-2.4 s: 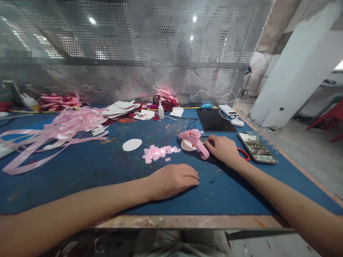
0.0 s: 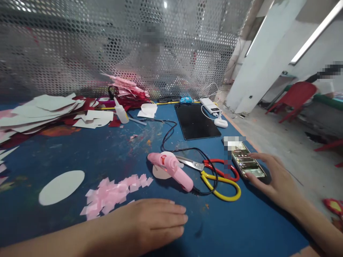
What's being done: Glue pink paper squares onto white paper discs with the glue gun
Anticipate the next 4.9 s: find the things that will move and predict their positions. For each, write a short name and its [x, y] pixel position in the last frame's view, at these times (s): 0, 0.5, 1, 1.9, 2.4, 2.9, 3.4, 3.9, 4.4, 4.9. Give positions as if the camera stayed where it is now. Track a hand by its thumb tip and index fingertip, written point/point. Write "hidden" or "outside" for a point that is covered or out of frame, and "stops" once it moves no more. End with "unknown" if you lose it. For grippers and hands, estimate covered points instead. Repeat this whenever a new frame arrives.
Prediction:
pink hot glue gun: [170, 166] [170, 166] [170, 166] [171, 161] [208, 166] [201, 170] [199, 171] [197, 172] [196, 173] [204, 208]
small pink square: hidden hidden hidden hidden hidden [144, 173] [141, 173] [157, 187] [155, 189] [154, 187]
right hand: [249, 172]/[250, 157] [250, 172]/[256, 157] [247, 175]/[256, 152] [173, 179]/[173, 176] [192, 183]/[191, 177] [188, 189]/[189, 181] [186, 190]/[187, 183] [185, 193]/[187, 185] [184, 192]/[185, 184] [199, 211]/[197, 206]

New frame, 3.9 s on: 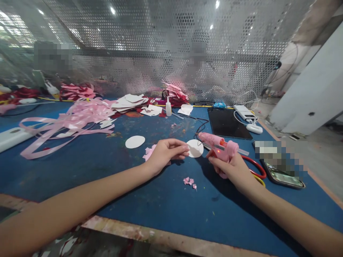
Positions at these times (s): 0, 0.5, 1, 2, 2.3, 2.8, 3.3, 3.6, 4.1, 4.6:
pink hot glue gun: [220, 146] [219, 147] [220, 167] [214, 170] [214, 170] [214, 156] [185, 130] [187, 131] stops
small pink square: [188, 150] [186, 151] [186, 150] [186, 152] [186, 153] [186, 152] [188, 158] stops
left hand: [189, 148]/[188, 148] [189, 148]/[187, 150] [187, 149]/[187, 148] [188, 152]/[188, 151] [188, 152]/[188, 151] [188, 151]/[187, 150] [191, 158]/[189, 157] [189, 155]/[187, 155] [192, 159]/[189, 158] [192, 160]/[190, 160]
right hand: [208, 158]/[209, 158] [206, 158]/[208, 156] [216, 172]/[215, 171] [212, 174]/[213, 178] [212, 176]/[215, 179] [209, 164]/[204, 162] [182, 135]/[185, 132] [196, 157]/[196, 154] [194, 162]/[190, 162] [194, 163]/[190, 164]

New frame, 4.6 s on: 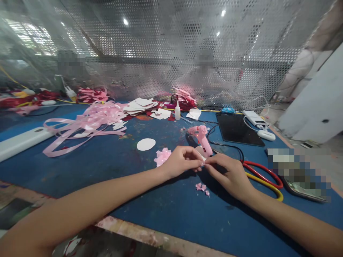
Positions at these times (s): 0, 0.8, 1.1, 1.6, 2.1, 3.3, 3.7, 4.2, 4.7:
small pink square: [203, 163] [204, 163] [204, 167] [204, 171] hidden [204, 171] [204, 169] [204, 167] [204, 163]
left hand: [206, 164]/[203, 164] [202, 166]/[204, 154] [201, 168]/[206, 156] [202, 172]/[209, 160] [200, 175]/[213, 165] [201, 171]/[212, 164] [202, 169]/[211, 160] [202, 169]/[210, 157] [202, 165]/[205, 149]
right hand: [207, 167]/[204, 168] [209, 165]/[206, 168] [209, 169]/[208, 171] [209, 174]/[210, 177] [207, 176]/[208, 181] [207, 173]/[210, 179] [208, 171]/[209, 176] [208, 170]/[208, 174] [209, 166]/[207, 169]

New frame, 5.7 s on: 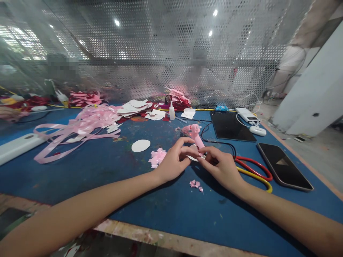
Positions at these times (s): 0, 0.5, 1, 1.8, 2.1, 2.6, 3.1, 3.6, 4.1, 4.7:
pink hot glue gun: [193, 132] [193, 132] [193, 132] [194, 134] [194, 135] [201, 134] [214, 137] [222, 139] [218, 146] [214, 152]
small pink square: [200, 156] [200, 155] [199, 159] [198, 180] stops
left hand: [189, 161]/[195, 144] [190, 160]/[195, 144] [184, 149]/[190, 142] [188, 159]/[187, 156] [187, 157]/[186, 157] [189, 156]/[188, 157] [190, 148]/[189, 146] [189, 146]/[187, 144] [186, 144]/[185, 142] [185, 142]/[185, 141]
right hand: [200, 159]/[198, 154] [202, 159]/[199, 155] [200, 163]/[197, 160] [202, 155]/[200, 143] [204, 153]/[197, 146] [210, 145]/[209, 137] [208, 152]/[209, 144] [211, 150]/[211, 146] unknown

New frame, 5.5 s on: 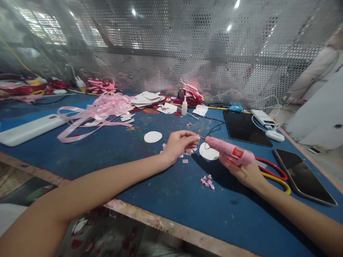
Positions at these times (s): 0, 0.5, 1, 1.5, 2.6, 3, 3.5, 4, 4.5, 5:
pink hot glue gun: [229, 151] [228, 150] [227, 149] [217, 138] stops
small pink square: [198, 137] [198, 137] [199, 137] [207, 147] [211, 160] stops
left hand: [199, 137]/[198, 138] [199, 138]/[198, 137] [200, 137]/[198, 137] [208, 149]/[207, 150] [213, 160]/[212, 160] [208, 160]/[214, 159] [209, 161]/[209, 162] stops

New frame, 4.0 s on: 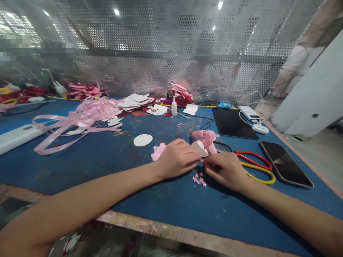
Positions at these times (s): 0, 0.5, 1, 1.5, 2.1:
left hand: [199, 161]/[198, 161] [199, 160]/[197, 159] [199, 158]/[198, 158] [199, 161]/[198, 162] [199, 165]/[195, 168]

